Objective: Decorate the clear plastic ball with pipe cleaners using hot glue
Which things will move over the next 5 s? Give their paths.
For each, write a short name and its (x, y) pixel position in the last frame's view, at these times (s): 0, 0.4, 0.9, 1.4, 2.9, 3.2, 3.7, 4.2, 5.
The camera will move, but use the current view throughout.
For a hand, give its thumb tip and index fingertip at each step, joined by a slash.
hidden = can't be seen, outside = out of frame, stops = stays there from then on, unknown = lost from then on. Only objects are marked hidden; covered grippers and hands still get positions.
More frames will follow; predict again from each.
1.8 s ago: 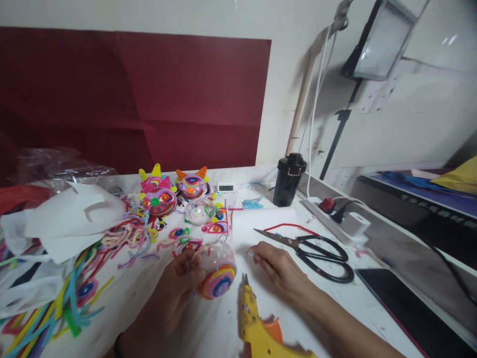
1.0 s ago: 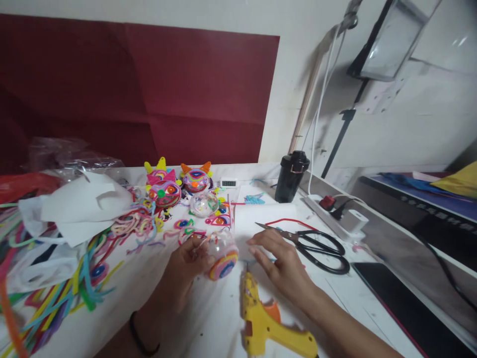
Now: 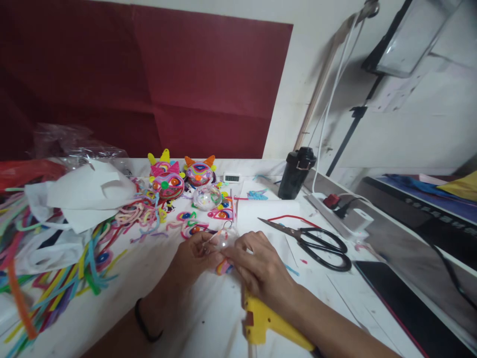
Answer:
yellow hot glue gun: (261, 316) (261, 316) (261, 316) (256, 308) (281, 270) (276, 262) stops
left hand: (226, 254)/(218, 247) (226, 255)/(220, 247) (223, 254)/(217, 245) (218, 248)/(211, 240) (218, 247)/(212, 239) (219, 248)/(213, 241) (220, 252)/(213, 244) stops
right hand: (234, 259)/(221, 258) (235, 258)/(223, 255) (239, 257)/(226, 248) (268, 323)/(252, 303) (294, 283)/(281, 272) (285, 270)/(274, 262) (282, 264)/(270, 257) (281, 270)/(276, 257) (281, 272)/(281, 256)

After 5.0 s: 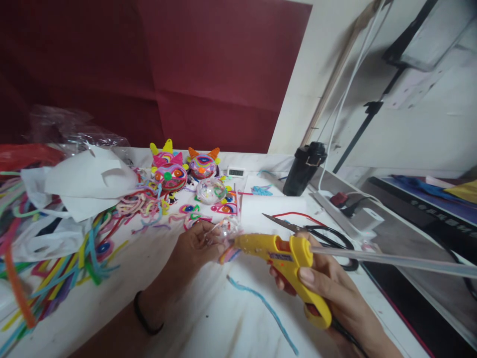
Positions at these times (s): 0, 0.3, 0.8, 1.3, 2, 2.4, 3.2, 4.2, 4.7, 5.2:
yellow hot glue gun: (288, 259) (287, 260) (289, 256) (289, 255) (285, 266) (294, 275) (236, 333) stops
light blue pipe cleaner: (268, 305) (268, 305) (268, 305) (268, 305) (268, 305) (268, 305) (250, 293) (233, 283) stops
right hand: (298, 270)/(293, 253) (297, 271)/(291, 252) (300, 266)/(286, 258) (299, 263)/(283, 255) (296, 278)/(296, 258) (315, 297)/(310, 267) outside (242, 265)/(226, 248) (241, 265)/(224, 248) (237, 268)/(223, 250)

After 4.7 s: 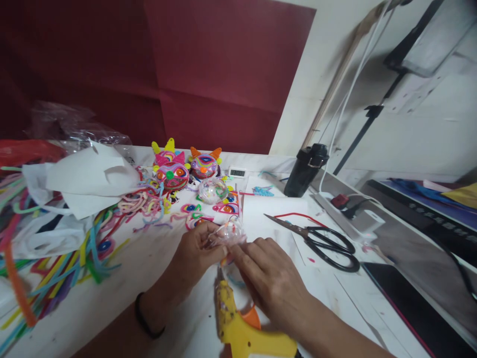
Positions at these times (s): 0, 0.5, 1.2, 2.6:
clear plastic ball with colorful spiral: (231, 242) (231, 240) (229, 241) (224, 235)
left hand: (229, 250)/(226, 240) (227, 247)/(222, 238) (226, 243)/(218, 238) (222, 234)/(210, 229)
right hand: (244, 265)/(227, 247) (240, 268)/(227, 249) (259, 260)/(254, 264) outside/(233, 319)

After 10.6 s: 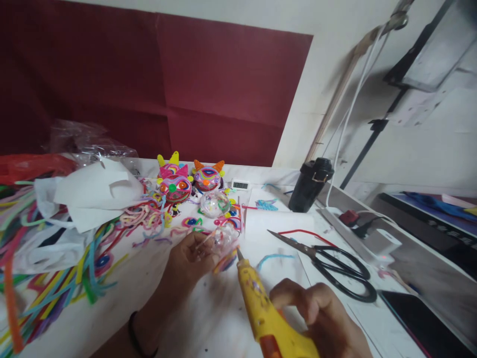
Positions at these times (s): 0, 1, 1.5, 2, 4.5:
clear plastic ball with colorful spiral: (224, 248) (218, 244) (219, 250) (220, 255) (217, 257)
yellow hot glue gun: (270, 323) (238, 340) stops
light blue pipe cleaner: (274, 256) hidden hidden (273, 223) (219, 250)
right hand: (296, 354)/(308, 322) (255, 264)/(254, 275) (233, 243)/(230, 249) (234, 247)/(224, 248) (239, 250)/(226, 255)

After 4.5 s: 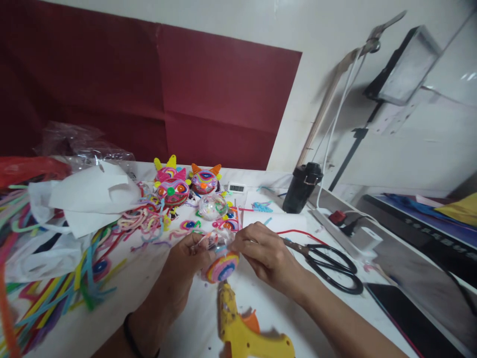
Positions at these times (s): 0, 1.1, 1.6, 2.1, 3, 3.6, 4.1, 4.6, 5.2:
clear plastic ball with colorful spiral: (220, 257) (228, 257) (234, 261) (237, 265) (236, 260) (221, 260) (223, 258) (217, 255) (219, 255)
light blue pipe cleaner: (221, 250) (229, 257) (232, 258) (236, 265) (234, 265) (222, 261) (226, 255) (234, 243) (227, 228)
left hand: (218, 254)/(207, 252) (223, 260)/(209, 255) (226, 264)/(212, 258) (230, 270)/(215, 262) (222, 250)/(225, 251) (227, 263)/(223, 250) (223, 259)/(218, 249) (216, 250)/(209, 240) (216, 246)/(213, 244)
right hand: (241, 248)/(229, 254) (236, 257)/(245, 246) (245, 264)/(245, 235) (249, 270)/(249, 240) (244, 269)/(244, 231) (226, 262)/(219, 229) (229, 256)/(229, 234) (254, 257)/(249, 258) (246, 349)/(236, 321)

